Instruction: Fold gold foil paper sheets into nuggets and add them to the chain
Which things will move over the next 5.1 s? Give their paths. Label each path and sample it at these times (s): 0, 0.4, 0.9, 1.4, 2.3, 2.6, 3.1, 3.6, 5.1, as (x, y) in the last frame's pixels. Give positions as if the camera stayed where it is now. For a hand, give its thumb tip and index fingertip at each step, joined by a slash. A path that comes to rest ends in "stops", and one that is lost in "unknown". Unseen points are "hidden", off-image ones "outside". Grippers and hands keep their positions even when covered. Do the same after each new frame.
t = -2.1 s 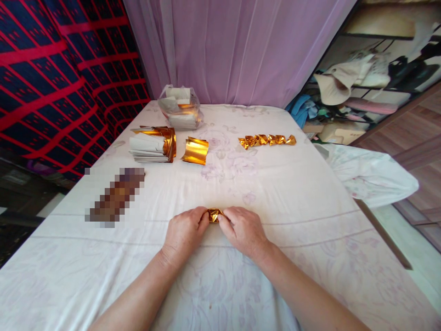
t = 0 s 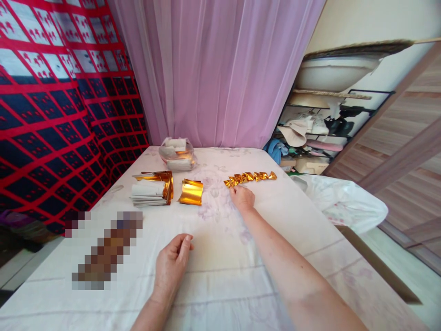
gold foil sheet with white back: (192, 192) (192, 192) (192, 192) (194, 191) (211, 200) (220, 236) (219, 239) (215, 239) (214, 252)
left hand: (189, 237)/(191, 240) (190, 238)/(192, 241) (187, 234)/(190, 238) (187, 234)/(190, 238) (182, 234)/(183, 228) (184, 236)/(184, 226) (217, 271)/(217, 248) (213, 268)/(213, 248) (209, 260)/(210, 241)
right hand: (232, 188)/(233, 192) (231, 182)/(232, 185) (211, 192)/(212, 194) (198, 204)/(198, 207) (219, 192)/(217, 192) (222, 212)/(222, 216) (226, 215)/(222, 211) (228, 268)/(223, 247) (223, 246)/(221, 249)

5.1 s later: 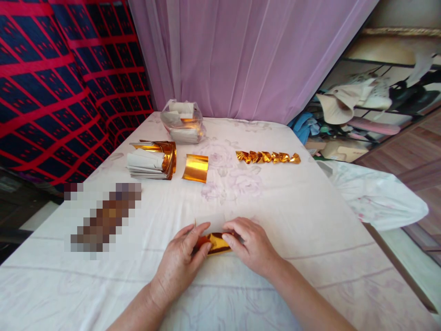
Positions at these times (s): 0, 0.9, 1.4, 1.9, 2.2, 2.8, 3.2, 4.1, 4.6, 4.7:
left hand: (208, 244)/(210, 224) (198, 235)/(202, 236) (197, 235)/(199, 236) (196, 231)/(193, 227) (195, 230)/(193, 231) (194, 231)/(193, 229) (194, 230)/(192, 231) (196, 232)/(200, 229) stops
right hand: (225, 231)/(222, 234) (221, 229)/(222, 229) (218, 231)/(216, 226) (218, 230)/(221, 230) (218, 228)/(223, 231) (219, 228)/(221, 231) (221, 227)/(221, 232) (224, 226)/(223, 230) (223, 226)/(214, 231) (223, 227)/(215, 232)

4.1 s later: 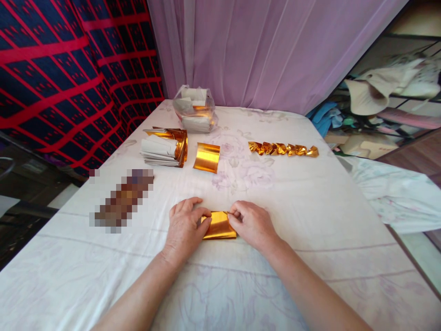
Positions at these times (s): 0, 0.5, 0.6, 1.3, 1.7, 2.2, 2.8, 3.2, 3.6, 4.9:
left hand: (206, 218)/(210, 216) (207, 219)/(212, 215) (207, 219)/(212, 214) (208, 221)/(212, 214) (209, 223)/(212, 214) (209, 224)/(212, 214) (210, 225)/(212, 214) (213, 225)/(212, 214) (225, 234)/(213, 215) (199, 236)/(211, 216)
right hand: (234, 215)/(233, 219) (232, 215)/(224, 219) (232, 216)/(224, 219) (223, 226)/(224, 221) (224, 233)/(225, 221) (229, 239)/(225, 222) (243, 226)/(228, 217) (229, 233)/(226, 231) stops

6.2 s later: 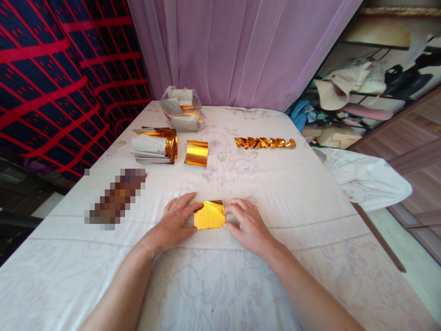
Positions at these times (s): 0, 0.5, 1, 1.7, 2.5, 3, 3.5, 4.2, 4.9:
left hand: (189, 228)/(203, 207) (190, 227)/(203, 205) (189, 225)/(202, 203) (191, 223)/(201, 199) (189, 224)/(201, 202) (189, 222)/(201, 204) (194, 223)/(202, 204) (197, 225)/(199, 219) (204, 220)/(203, 223)
right hand: (227, 220)/(224, 213) (205, 233)/(205, 208) (219, 232)/(216, 208) (224, 227)/(223, 204) (218, 244)/(211, 229) (226, 236)/(222, 232) (208, 236)/(206, 210) (217, 231)/(215, 209) (226, 221)/(223, 225)

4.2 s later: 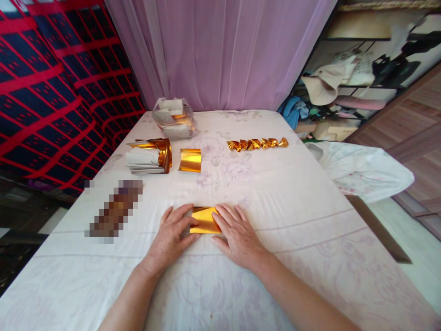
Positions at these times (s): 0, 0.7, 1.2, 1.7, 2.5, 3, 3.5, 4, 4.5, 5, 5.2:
left hand: (195, 232)/(197, 225) (200, 227)/(199, 229) (197, 227)/(198, 232) (200, 232)/(207, 227) (218, 256)/(215, 235) (217, 257)/(215, 235) (215, 256)/(215, 235) (216, 255)/(215, 233) stops
right hand: (214, 236)/(211, 215) (222, 226)/(219, 230) (222, 224)/(221, 229) (223, 224)/(221, 229) (222, 223)/(221, 227) (222, 223)/(221, 228) (222, 223)/(220, 226) (224, 231)/(218, 225) (228, 243)/(220, 231) (220, 246)/(217, 223) (220, 249)/(218, 224)

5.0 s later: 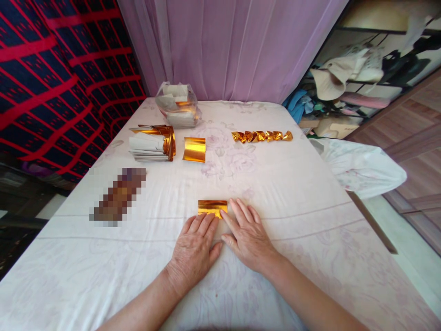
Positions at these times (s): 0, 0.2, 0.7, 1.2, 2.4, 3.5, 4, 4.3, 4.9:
gold foil sheet with white back: (213, 209) (213, 208) (213, 209) (212, 209) (213, 209) (215, 213) (215, 217) (218, 222) (221, 218)
left hand: (220, 239)/(220, 219) (223, 239)/(222, 218) (211, 240)/(209, 220) (203, 238)/(199, 221) (207, 240)/(207, 219) (202, 217)/(202, 210) (192, 223)/(205, 220) (199, 223)/(205, 214) (211, 223)/(217, 216)
right hand: (223, 233)/(221, 211) (223, 235)/(221, 212) (224, 235)/(222, 213) (225, 234)/(222, 213) (222, 238)/(219, 214) (233, 218)/(230, 209) (237, 219)/(229, 219) (239, 220)/(231, 218) (233, 207)/(232, 211)

